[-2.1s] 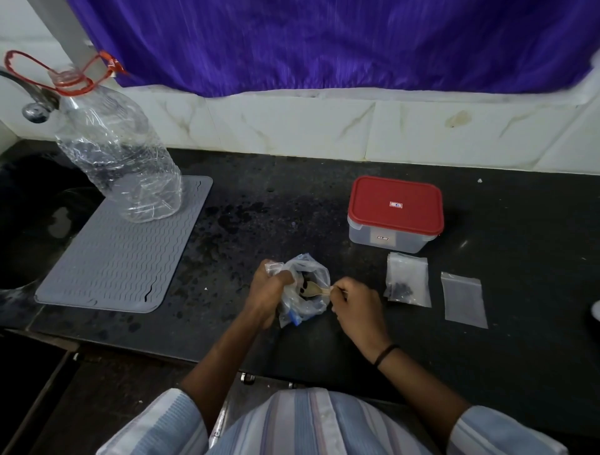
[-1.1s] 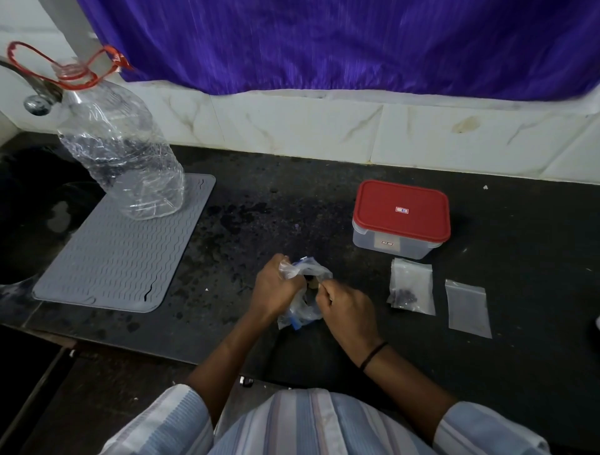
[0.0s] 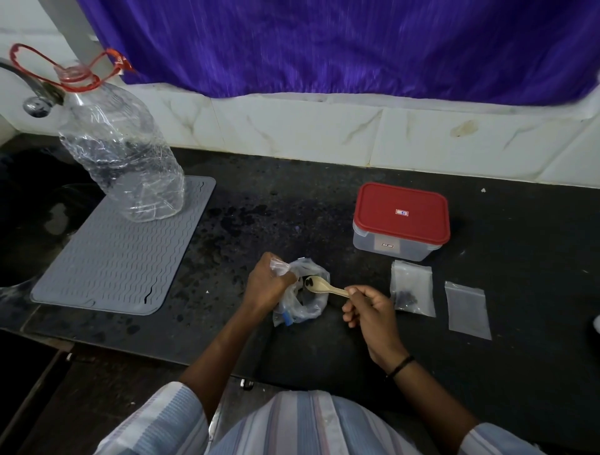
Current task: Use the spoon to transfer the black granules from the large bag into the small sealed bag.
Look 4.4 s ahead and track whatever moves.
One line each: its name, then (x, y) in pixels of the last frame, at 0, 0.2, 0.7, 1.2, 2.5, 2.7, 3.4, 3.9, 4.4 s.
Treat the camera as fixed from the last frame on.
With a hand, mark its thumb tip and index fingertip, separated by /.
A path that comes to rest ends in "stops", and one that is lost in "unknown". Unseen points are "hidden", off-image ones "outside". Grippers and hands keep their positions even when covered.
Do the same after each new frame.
small wooden spoon: (333, 290) (341, 292) (322, 273) (306, 278) (323, 292) stops
small clear zip pouch: (280, 268) (275, 270) (286, 273) (291, 277) (345, 275) (368, 287) (420, 286) (410, 286) (427, 297)
small clear zip pouch: (468, 311) (468, 311) (468, 311) (468, 311) (468, 311) (468, 311) (468, 311) (468, 311) (454, 306)
left hand: (296, 274)/(285, 270) (292, 272)/(278, 267) (296, 278)/(286, 260) (303, 281)/(289, 264) (360, 282)/(338, 259) (390, 296)/(364, 267) (417, 262)/(411, 274) (395, 262)/(394, 264) (458, 282)/(459, 282)
right hand: (351, 292)/(343, 292) (361, 293)/(353, 294) (342, 266)/(333, 272) (321, 284)/(318, 285) (348, 281)/(345, 282) (385, 281)/(383, 274) (441, 265)/(439, 273) (433, 262)/(436, 263) (478, 298)/(490, 295)

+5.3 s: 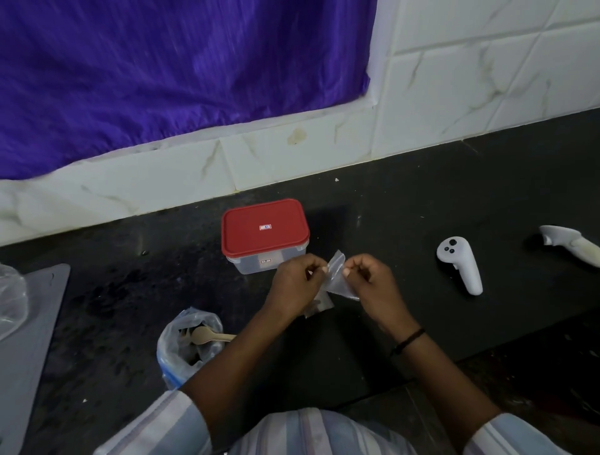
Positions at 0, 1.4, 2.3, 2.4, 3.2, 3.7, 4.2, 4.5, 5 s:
small wooden spoon: (215, 337) (215, 337) (215, 337) (215, 337) (195, 338) (194, 349) (203, 346) (207, 332) (199, 328)
large clear bag with blue zipper: (187, 347) (187, 347) (187, 347) (187, 347) (188, 351) (179, 356) (174, 350) (179, 342) (172, 346)
small clear zip pouch: (339, 278) (216, 290) (173, 307) (160, 304) (166, 328) (176, 314) (168, 311) stops
left hand: (323, 268)/(328, 269) (179, 300)/(173, 315) (169, 310)/(155, 288) (159, 306)/(139, 291) (168, 324)/(161, 334) (178, 317)/(176, 321) (172, 316)/(172, 316) (173, 319)/(172, 321) (173, 309)/(173, 314)
right hand: (347, 271)/(344, 272) (205, 294)/(205, 286) (146, 303)/(133, 300) (161, 292)/(160, 289) (208, 354)/(199, 348) (213, 378)/(193, 361) (216, 366)/(205, 355) (217, 355)/(206, 342) (213, 347)/(202, 340)

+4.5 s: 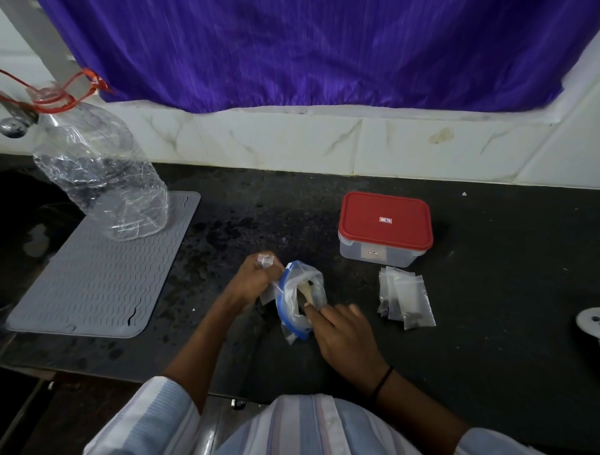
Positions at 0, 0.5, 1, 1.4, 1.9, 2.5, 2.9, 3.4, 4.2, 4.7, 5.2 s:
small wooden spoon: (308, 298) (307, 293) (299, 308) (300, 308) (305, 315) (324, 303) (325, 281) (285, 286) (283, 288) (308, 308) (294, 312)
large clear bag with blue zipper: (298, 300) (292, 300) (292, 303) (291, 303) (290, 307) (284, 319) (284, 319) (284, 319) (284, 319) (287, 310) (287, 304)
small clear zip pouch: (265, 264) (266, 265) (259, 263) (270, 289) (270, 295) (264, 288) (279, 287) (283, 291) (273, 291) (269, 288) (263, 294)
left hand: (283, 275)/(282, 277) (282, 266)/(281, 270) (273, 262)/(273, 257) (288, 294)/(275, 290) (280, 309)/(273, 294) (282, 294)/(269, 279) (290, 295)/(287, 260) (299, 299)/(295, 260) (295, 291)/(273, 279) (288, 291)/(262, 283) (275, 306)/(256, 295)
right hand: (313, 324)/(306, 307) (316, 315)/(306, 305) (308, 307)/(299, 305) (309, 306)/(299, 305) (319, 311)/(307, 313) (346, 301)/(331, 301) (357, 278)/(341, 277) (294, 296)/(283, 285) (302, 290)/(292, 284) (316, 300)/(311, 306) (303, 310)/(300, 309)

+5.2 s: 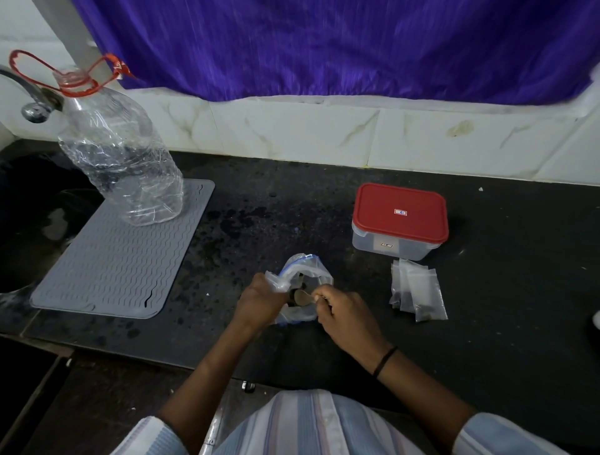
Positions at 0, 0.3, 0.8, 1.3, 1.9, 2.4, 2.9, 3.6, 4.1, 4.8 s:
small wooden spoon: (308, 298) (307, 298) (318, 296) (341, 291) (317, 276) (326, 273) (315, 299) (315, 300) (318, 301) (327, 276)
large clear bag with blue zipper: (303, 290) (303, 287) (305, 291) (308, 296) (308, 296) (308, 296) (306, 295) (305, 292) (304, 291) (288, 297)
small clear zip pouch: (277, 281) (274, 277) (275, 280) (273, 271) (295, 278) (278, 275) (280, 290) (266, 283) (268, 281) (271, 279)
left hand: (288, 293)/(270, 282) (284, 295)/(278, 276) (286, 301)/(277, 279) (294, 281)/(274, 268) (307, 283)/(294, 273) (295, 282)/(277, 272) (311, 292)/(280, 294) (280, 301)/(275, 286) (281, 297)/(272, 281) (288, 288)/(268, 274)
right hand: (317, 297)/(313, 297) (317, 297)/(311, 300) (335, 294)/(324, 295) (368, 289)/(353, 291) (327, 268)/(317, 273) (339, 269)/(331, 270) (322, 297)/(320, 301) (330, 293)/(320, 298) (335, 298)/(324, 302) (359, 272)/(344, 275)

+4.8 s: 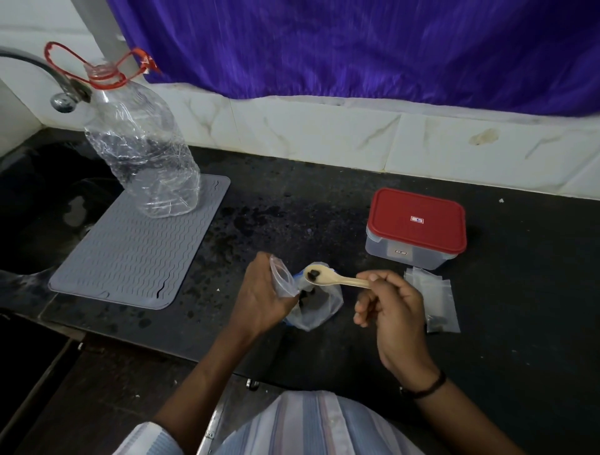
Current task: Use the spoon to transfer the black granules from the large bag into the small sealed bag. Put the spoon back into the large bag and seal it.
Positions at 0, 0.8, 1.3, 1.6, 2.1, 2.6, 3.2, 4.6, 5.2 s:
small wooden spoon: (341, 280) (304, 285) (320, 299) (315, 303) (320, 317) (320, 317) (320, 317) (320, 317) (322, 304)
large clear bag with blue zipper: (314, 300) (314, 300) (314, 300) (314, 300) (314, 300) (314, 300) (314, 300) (314, 300) (312, 283)
small clear zip pouch: (283, 279) (295, 281) (289, 273) (295, 268) (321, 268) (340, 272) (428, 294) (443, 306) (443, 306)
left hand: (299, 289)/(280, 273) (311, 293)/(293, 276) (311, 286)/(287, 266) (316, 280)/(289, 257) (345, 281)/(313, 255) (335, 248)/(342, 256) (417, 269)/(417, 282) (360, 253)/(363, 258) (302, 270)/(294, 277)
right hand: (373, 278)/(358, 280) (325, 298)/(313, 290) (331, 318)/(324, 310) (322, 325)/(319, 301) (329, 266)/(324, 270) (354, 253)/(349, 256) (457, 276)/(446, 282) (367, 283)/(365, 281) (323, 302)/(318, 294)

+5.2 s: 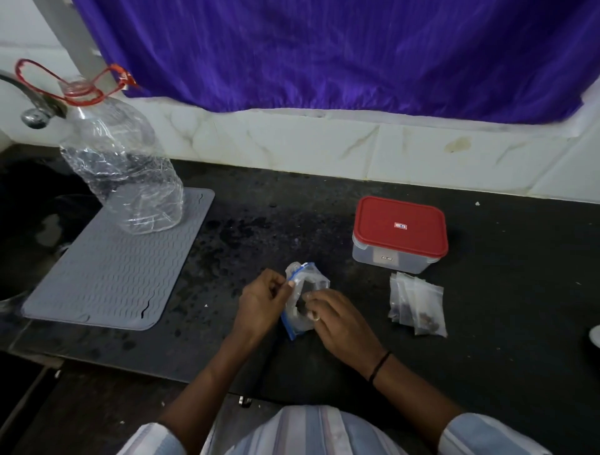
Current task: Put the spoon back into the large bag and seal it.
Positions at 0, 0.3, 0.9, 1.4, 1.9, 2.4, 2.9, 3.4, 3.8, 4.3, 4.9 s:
small wooden spoon: (312, 315) (320, 306) (336, 288) (377, 268) (367, 272) (358, 276) (356, 283) (355, 291) (347, 301) (406, 341) (378, 308)
large clear bag with blue zipper: (302, 297) (298, 286) (302, 279) (328, 281) (301, 268) (298, 277) (297, 275) (295, 276) (298, 301) stops
left hand: (291, 282)/(283, 289) (286, 278)/(283, 284) (314, 305)/(303, 295) (289, 306)/(298, 293) (288, 277)/(286, 281) (275, 277)/(262, 277) (271, 290)/(273, 288) (271, 279)/(262, 282) (271, 308)/(249, 299) (262, 317)/(237, 287) (311, 324)/(302, 294)
right hand: (313, 312)/(307, 304) (295, 319)/(302, 306) (327, 289)/(329, 295) (371, 266)/(361, 266) (310, 304)/(319, 275) (342, 269)/(347, 282) (321, 283)/(327, 279) (332, 278)/(342, 265) (344, 299)/(347, 300) (342, 312)/(356, 299) (313, 293)/(323, 267)

